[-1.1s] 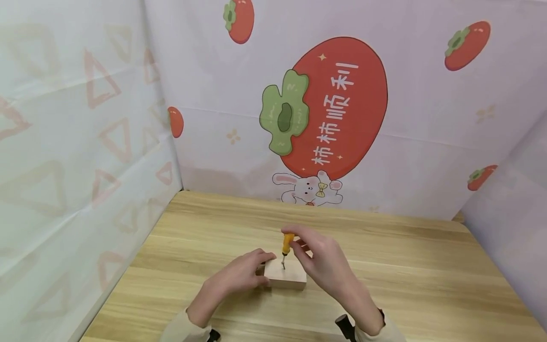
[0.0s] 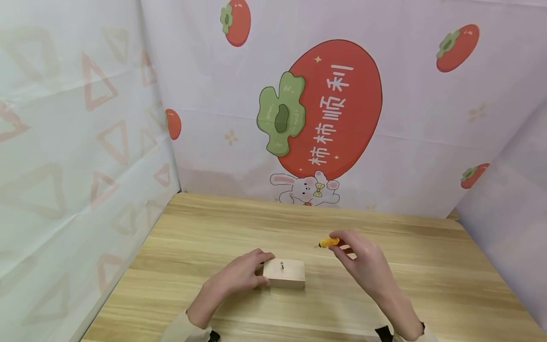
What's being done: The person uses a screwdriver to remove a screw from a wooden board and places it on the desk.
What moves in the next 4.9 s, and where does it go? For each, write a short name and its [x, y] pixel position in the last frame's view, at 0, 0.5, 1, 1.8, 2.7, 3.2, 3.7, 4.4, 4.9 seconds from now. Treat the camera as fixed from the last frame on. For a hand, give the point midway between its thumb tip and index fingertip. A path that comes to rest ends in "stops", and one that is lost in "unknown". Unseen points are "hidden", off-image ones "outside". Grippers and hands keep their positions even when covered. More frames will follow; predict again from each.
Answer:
yellow-handled screwdriver: [327, 242] [338, 250] [340, 262] [340, 268] [332, 279] stops
small metal screw: [282, 266] [282, 266] [282, 266] [284, 265] hidden hidden [275, 268] [255, 271] [251, 277]
left hand: [272, 273] [273, 272] [283, 267] [286, 270] [288, 266] [281, 265] [277, 273] [259, 274] [254, 282]
right hand: [331, 248] [345, 262] [346, 275] [344, 279] [331, 295] stops

